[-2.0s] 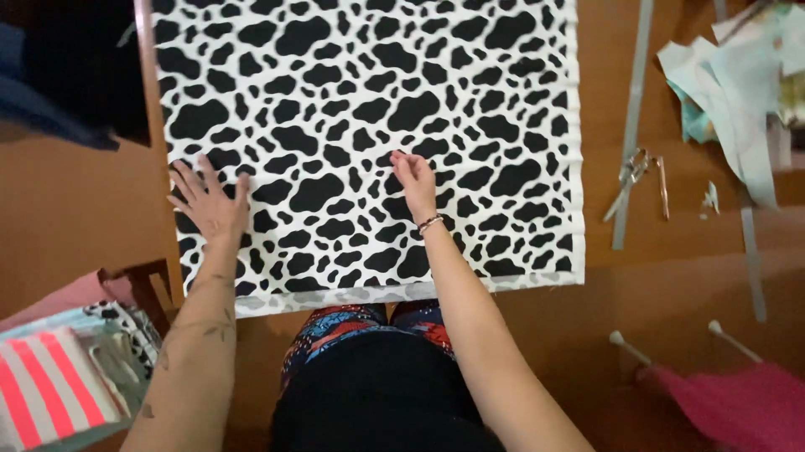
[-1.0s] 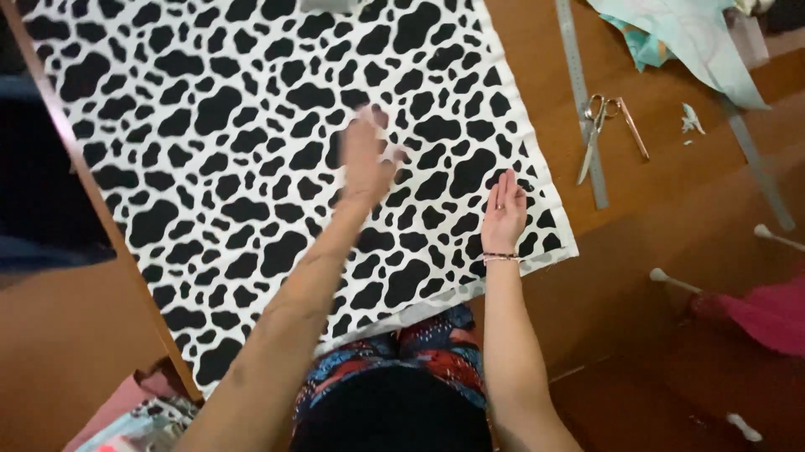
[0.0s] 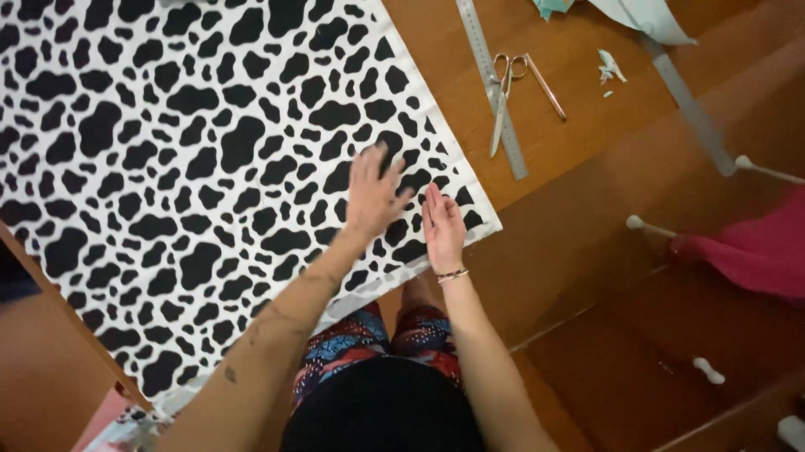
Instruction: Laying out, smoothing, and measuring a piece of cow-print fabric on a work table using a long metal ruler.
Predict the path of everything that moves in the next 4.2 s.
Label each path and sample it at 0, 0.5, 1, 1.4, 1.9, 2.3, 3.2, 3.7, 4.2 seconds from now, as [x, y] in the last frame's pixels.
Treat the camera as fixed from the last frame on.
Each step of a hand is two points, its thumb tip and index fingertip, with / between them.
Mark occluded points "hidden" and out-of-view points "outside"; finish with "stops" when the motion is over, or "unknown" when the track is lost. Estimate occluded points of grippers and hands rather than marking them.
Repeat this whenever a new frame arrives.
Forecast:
cow-print fabric: [214, 144] [214, 144] [214, 144] [214, 144] [231, 190] [228, 192] [231, 193] [249, 132] [249, 132]
left hand: [411, 184]/[399, 149] [414, 206]/[408, 187] [414, 205]/[399, 181] [410, 202]/[396, 180] [398, 192]/[399, 188] [401, 195]/[395, 189] [400, 197]/[401, 193] [413, 212]/[406, 187] [330, 208]/[298, 186]
right hand: [440, 200]/[437, 199] [422, 208]/[421, 207] [414, 204]/[417, 202] [412, 202]/[415, 200] [409, 194]/[411, 193] [416, 194]/[417, 195] [404, 189]/[412, 188] [433, 197]/[429, 213] [397, 206]/[407, 193]

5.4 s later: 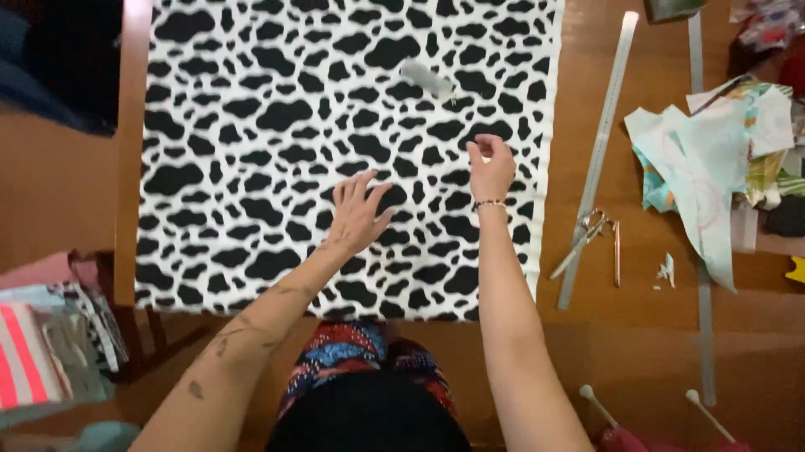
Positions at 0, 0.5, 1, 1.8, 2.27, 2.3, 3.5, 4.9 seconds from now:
small clear plastic pin box: [425, 78] [442, 86] [444, 71] [422, 72] [425, 78] [426, 79] [440, 94] [532, 181]
left hand: [392, 211]/[391, 186] [435, 98]/[447, 75] [451, 88]/[452, 68] [435, 86]/[427, 65] [441, 91]/[434, 69] [442, 92]/[436, 70] [450, 109]/[450, 86] [538, 192]/[547, 164]
right hand: [467, 146]/[475, 141] [448, 98]/[452, 97] [453, 70]/[452, 68] [462, 99]/[472, 100] [508, 79]/[517, 81] [508, 78]/[518, 80] [465, 92]/[467, 99] [517, 188]/[530, 176]

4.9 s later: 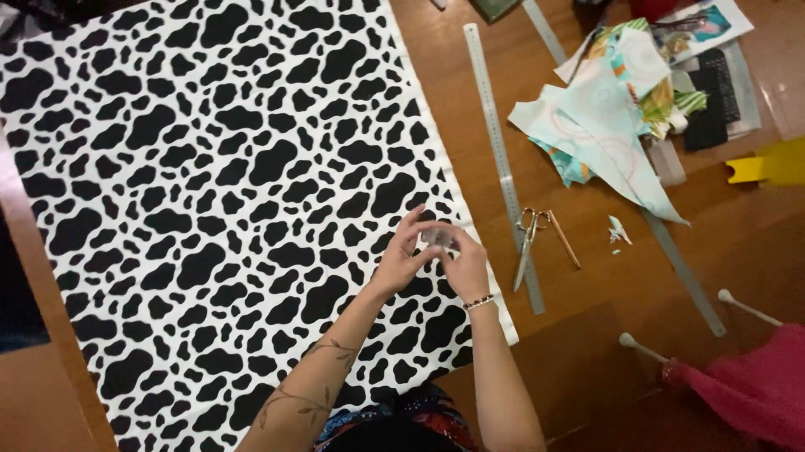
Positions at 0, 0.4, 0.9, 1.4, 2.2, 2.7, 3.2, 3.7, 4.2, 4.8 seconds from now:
long metal ruler: [654, 229] [654, 229] [654, 229] [654, 229] [671, 204] [662, 211] [674, 249] [672, 292] [678, 326] [612, 388]
small clear plastic pin box: [438, 237] [558, 193] [560, 166] stops
silver scissors: [527, 244] [527, 244] [532, 241] [530, 238] [543, 218] stops
left hand: [445, 249]/[441, 218] [403, 285]/[380, 239] [385, 313]/[345, 255] [384, 316]/[343, 260] [395, 316]/[351, 255] [398, 317]/[355, 256] [400, 320]/[357, 261] [400, 325]/[358, 264] [399, 323]/[359, 266] [362, 344]/[332, 295]
right hand: [431, 243]/[437, 227] [536, 200]/[562, 200] [539, 245]/[557, 242] [540, 272]/[545, 270] [683, 255]/[712, 241] [672, 269]/[685, 262] [679, 282]/[688, 272] [667, 292]/[670, 292] [679, 399]/[688, 388] outside

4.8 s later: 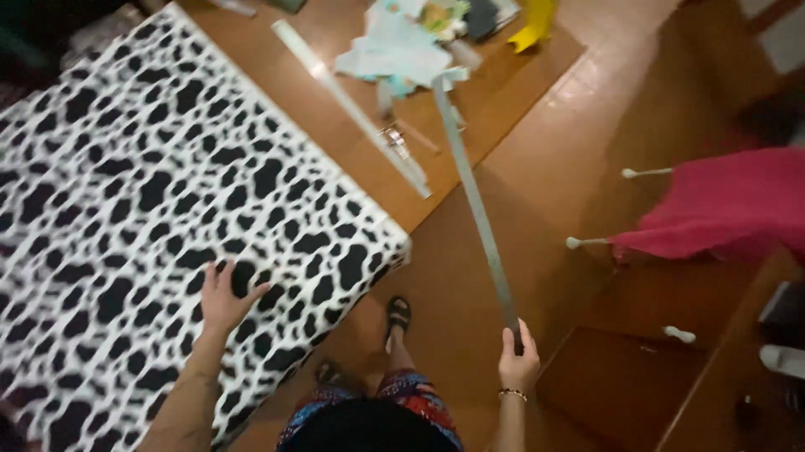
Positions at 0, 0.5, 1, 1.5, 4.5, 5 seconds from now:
long metal ruler: [485, 236] [257, 220] [226, 164] [218, 154] [241, 173] [241, 173]
left hand: [267, 288]/[230, 263] [203, 394]/[149, 352] [208, 383]/[148, 346] [214, 377]/[149, 343] unknown
right hand: [508, 332]/[519, 321] [320, 306]/[334, 282] [267, 210]/[271, 193] [253, 192]/[255, 177] unknown

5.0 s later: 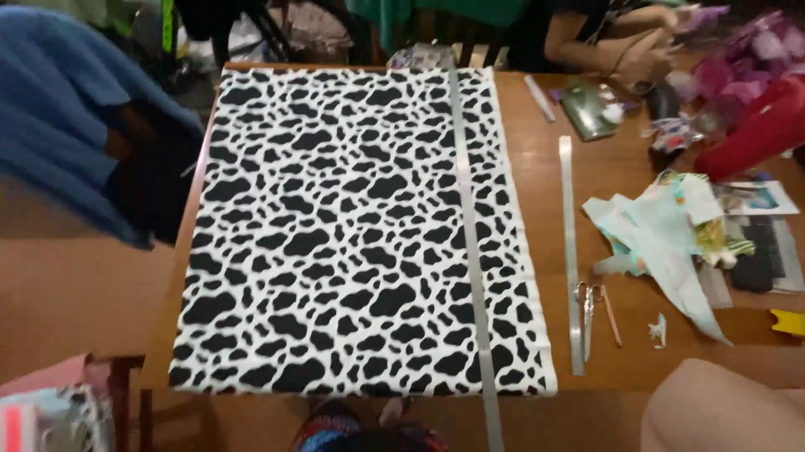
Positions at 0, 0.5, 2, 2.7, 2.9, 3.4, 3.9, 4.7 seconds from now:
cow-print fabric: [358, 220] [358, 220] [361, 237] [358, 235] [362, 240] [370, 258] [356, 246] [339, 241]
long metal ruler: [469, 226] [469, 226] [469, 226] [469, 226] [469, 226] [476, 191] [446, 206] [229, 219]

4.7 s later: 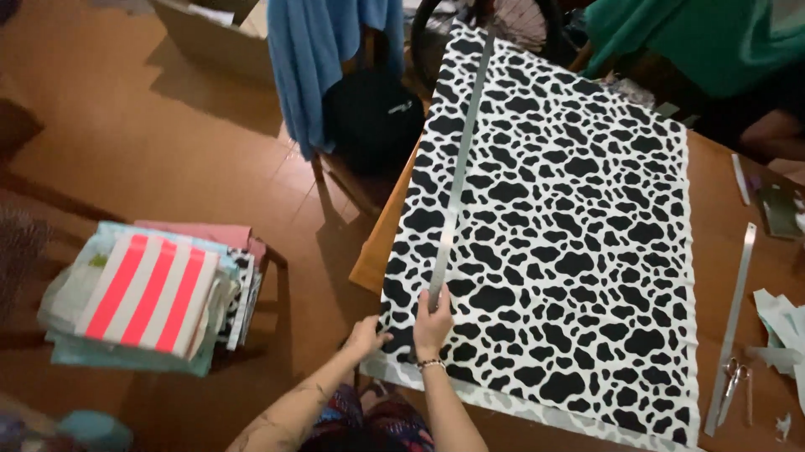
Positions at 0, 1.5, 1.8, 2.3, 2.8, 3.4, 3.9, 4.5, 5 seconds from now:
cow-print fabric: [547, 226] [540, 240] [555, 241] [558, 237] [592, 241] [626, 249] [645, 241] [654, 255] [654, 255]
long metal ruler: [459, 176] [435, 196] [468, 195] [630, 252] [705, 296] [745, 302] [733, 302] [732, 300] [749, 290]
left hand: [394, 335]/[385, 325] [379, 351]/[372, 338] [371, 348]/[371, 351] [361, 347]/[355, 350] [447, 341]/[428, 332] [546, 347]/[542, 283] [548, 348]/[543, 280] [551, 348]/[547, 279] [554, 375]/[551, 305]
right hand: [422, 289]/[442, 282] [392, 318]/[424, 295] [441, 309]/[455, 291] [550, 369]/[570, 354] [596, 413]/[613, 399] [618, 413]/[647, 400] [621, 410]/[644, 397] [634, 415]/[640, 407] [691, 440]/[693, 417]

